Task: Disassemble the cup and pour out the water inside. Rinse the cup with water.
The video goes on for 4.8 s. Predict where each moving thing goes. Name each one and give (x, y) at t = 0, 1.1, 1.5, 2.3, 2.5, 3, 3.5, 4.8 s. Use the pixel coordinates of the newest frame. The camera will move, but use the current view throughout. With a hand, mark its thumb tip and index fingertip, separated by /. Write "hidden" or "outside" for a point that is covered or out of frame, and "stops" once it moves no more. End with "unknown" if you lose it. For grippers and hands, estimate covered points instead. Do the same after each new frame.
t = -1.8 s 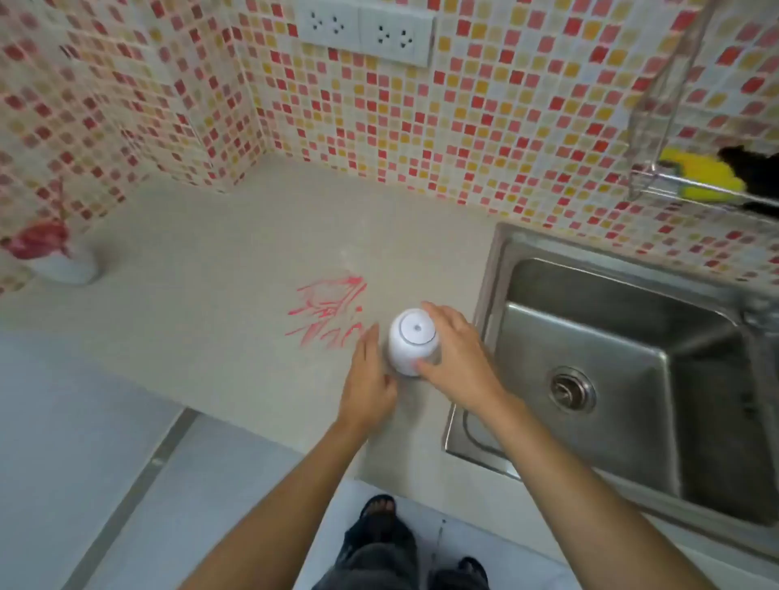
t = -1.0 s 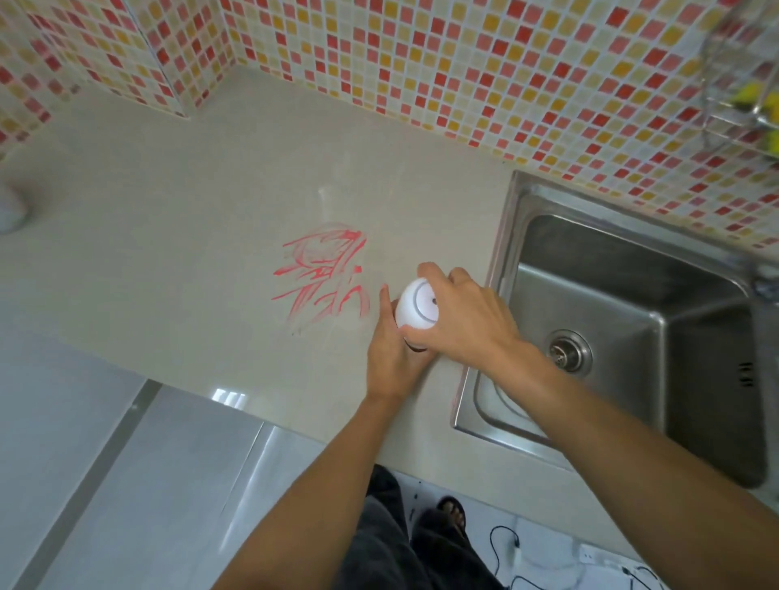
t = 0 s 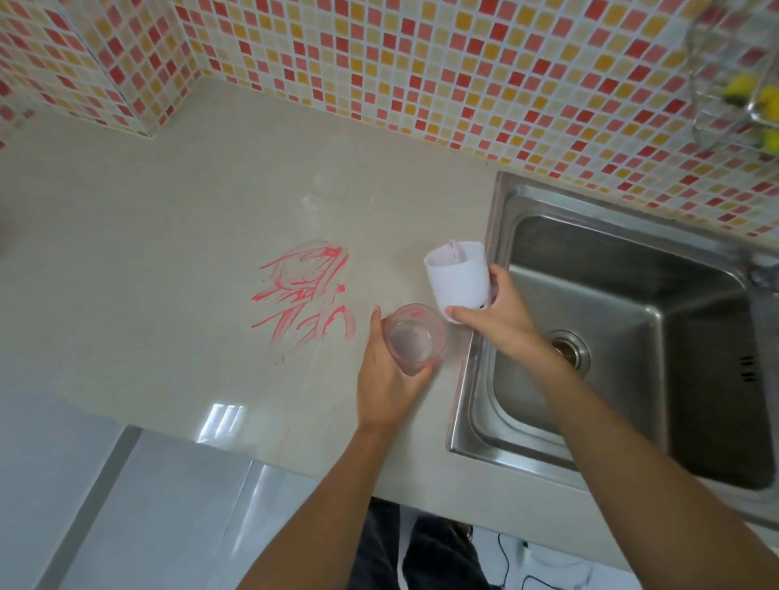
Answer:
white plastic cup top: (459, 281) (442, 285) stops
clear plastic cup: (414, 337) (579, 381) (615, 376) (642, 369) (685, 344) outside outside outside
small white stirring rod: (454, 252) (457, 280) stops
left hand: (446, 352)/(375, 303) (598, 417)/(568, 357) (590, 406)/(593, 358) (584, 380)/(630, 346) (652, 363)/(662, 325) outside outside outside
right hand: (448, 312)/(475, 269) (656, 456)/(687, 432) (670, 449)/(704, 420) (668, 451)/(698, 417) (745, 391)/(776, 369) (764, 306)/(767, 286) (753, 303)/(743, 290) outside

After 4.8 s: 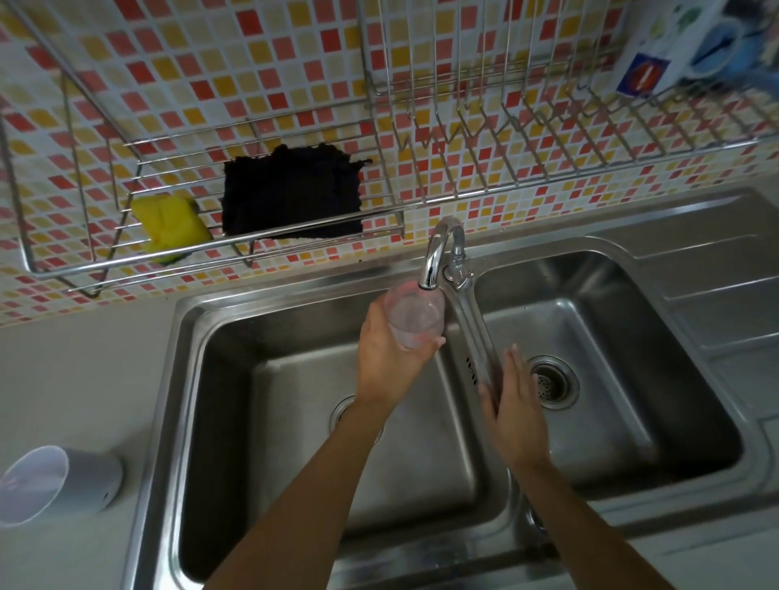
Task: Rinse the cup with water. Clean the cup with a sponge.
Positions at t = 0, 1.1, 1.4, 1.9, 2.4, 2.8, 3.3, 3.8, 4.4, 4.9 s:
clear plastic cup: (414, 316) (383, 385) (377, 402) (350, 403) (278, 429) (173, 398) (115, 392) (189, 367) (261, 357) (271, 354)
yellow sponge: (170, 226) (170, 226) (170, 226) (170, 226) (170, 226) (170, 226) (132, 196) (213, 380) (275, 378) (300, 365)
left hand: (444, 341)/(401, 293) (391, 415)/(365, 371) (362, 439)/(360, 389) (327, 429)/(355, 392) (286, 468)/(247, 415) (194, 431)/(144, 379) (134, 430)/(79, 372) (198, 408)/(168, 340) (255, 390)/(247, 320) (271, 387)/(271, 314)
right hand: (484, 382)/(509, 350) (482, 392)/(479, 368) (482, 391)/(480, 367) (482, 391)/(481, 366) (385, 405)/(390, 369) (98, 241)/(78, 192) (137, 211)/(146, 186) (226, 407)/(193, 379) (304, 394)/(268, 381) (329, 381)/(303, 376)

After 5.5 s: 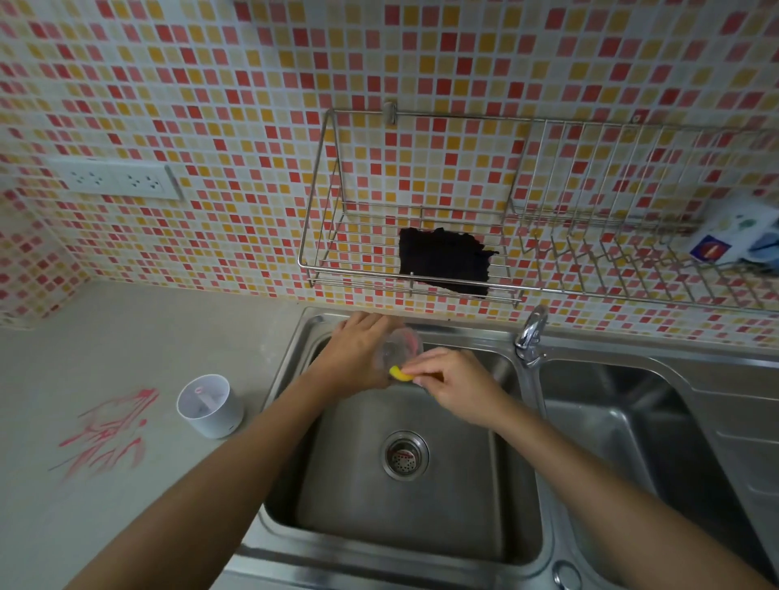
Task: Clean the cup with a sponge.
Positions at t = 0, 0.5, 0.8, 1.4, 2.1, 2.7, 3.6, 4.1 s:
yellow sponge: (402, 372) (404, 380) (417, 378) (394, 358) (407, 375) (404, 362) (395, 366) (404, 355)
right hand: (416, 377)/(399, 367) (419, 383)/(400, 375) (414, 378)/(402, 367) (403, 365)/(391, 353) (413, 369)/(395, 366) (421, 383)/(403, 364) (407, 365)/(387, 355) (421, 375)/(401, 362)

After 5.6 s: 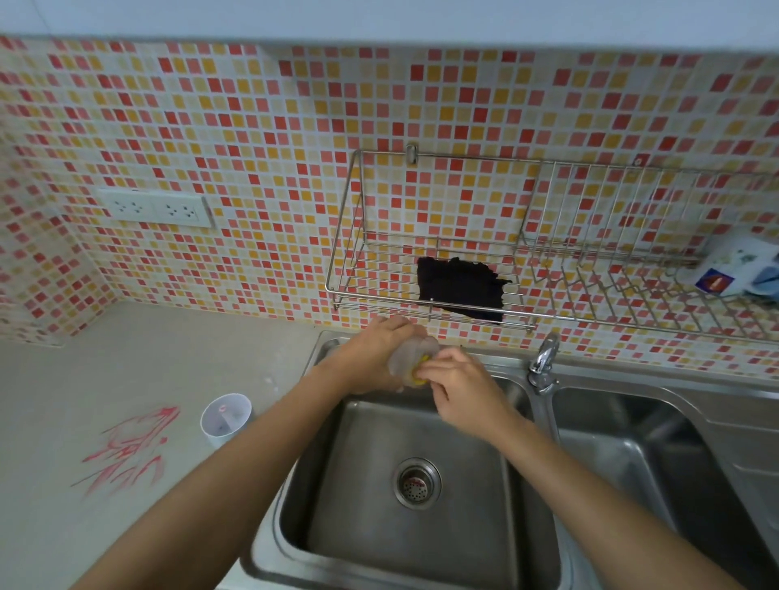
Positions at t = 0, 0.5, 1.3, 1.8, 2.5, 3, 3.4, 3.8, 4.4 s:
clear plastic cup: (411, 360) (406, 352) (404, 370) (406, 350) (380, 363) (367, 364) (363, 359) (346, 351) (344, 350)
yellow sponge: (421, 371) (422, 363) (416, 368) (423, 356) (381, 385) (370, 386) (380, 401) (387, 396) (382, 316)
left hand: (413, 383)/(429, 330) (418, 393)/(407, 324) (404, 396)/(419, 339) (420, 389)/(411, 318) (379, 394)/(391, 334) (365, 396)/(382, 335) (359, 388)/(376, 329) (343, 381)/(356, 320) (351, 381)/(348, 323)
right hand: (435, 386)/(410, 375) (431, 378)/(413, 365) (440, 388)/(415, 379) (435, 374)/(420, 365) (397, 387)/(380, 375) (387, 388)/(368, 378) (376, 385)/(367, 372) (382, 379)/(378, 367) (386, 299)/(387, 296)

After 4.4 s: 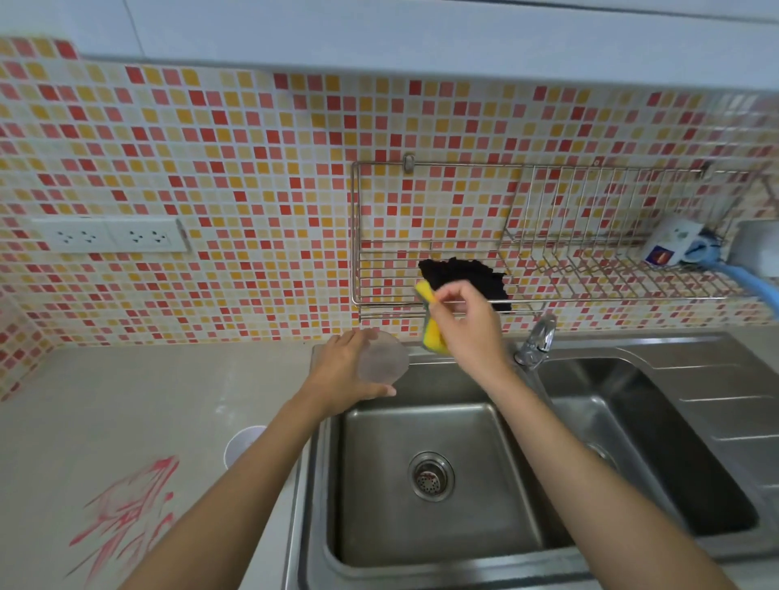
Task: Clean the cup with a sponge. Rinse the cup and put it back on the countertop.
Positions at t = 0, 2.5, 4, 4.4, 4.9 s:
clear plastic cup: (381, 359) (533, 376) (531, 375) (471, 426) (415, 492)
yellow sponge: (433, 320) (406, 289) stops
left hand: (397, 388)/(377, 332) (549, 397)/(525, 365) (548, 397)/(521, 358) (486, 449)/(460, 404) (423, 512)/(427, 460)
right hand: (432, 304)/(433, 301) (518, 384)/(506, 370) (540, 355)/(539, 357) (521, 460)/(519, 445) (505, 518)/(507, 527)

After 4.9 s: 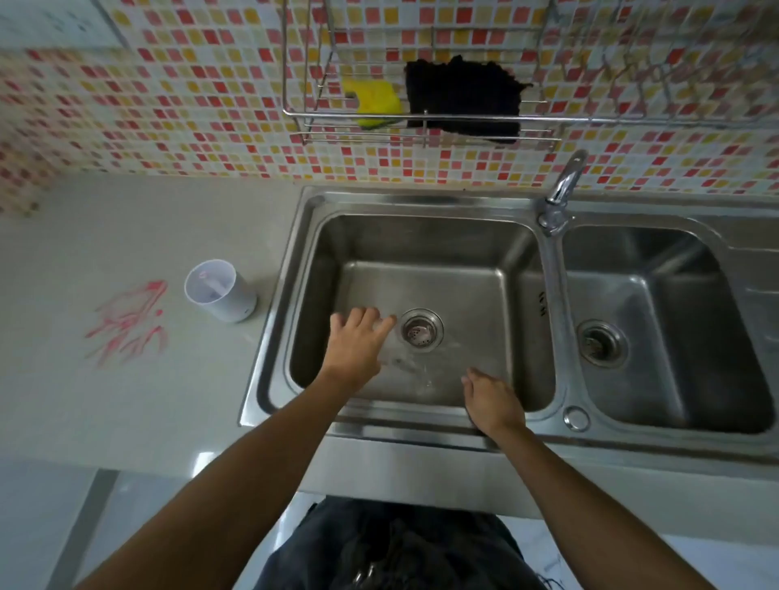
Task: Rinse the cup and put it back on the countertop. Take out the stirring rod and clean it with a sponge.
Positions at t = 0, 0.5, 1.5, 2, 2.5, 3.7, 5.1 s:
clear plastic cup: (371, 341) (347, 313) (181, 356) stops
yellow sponge: (374, 102) (374, 102) (374, 102) (374, 102) (374, 102) (357, 37) (422, 205)
small white stirring rod: (213, 283) (213, 283) (208, 285) (203, 281) (195, 269) (317, 223) (385, 247)
left hand: (378, 359)/(391, 313) (342, 351)/(381, 317) (187, 366)/(154, 325) (202, 290)/(210, 266) (198, 266)/(197, 263) (321, 218)/(319, 210) (407, 227)/(361, 134)
right hand: (467, 377)/(470, 385) (467, 378)/(469, 387) (193, 315)/(218, 269) (180, 313)/(215, 263) (188, 315)/(215, 263) (346, 47)/(356, 13) (420, 221)/(399, 198)

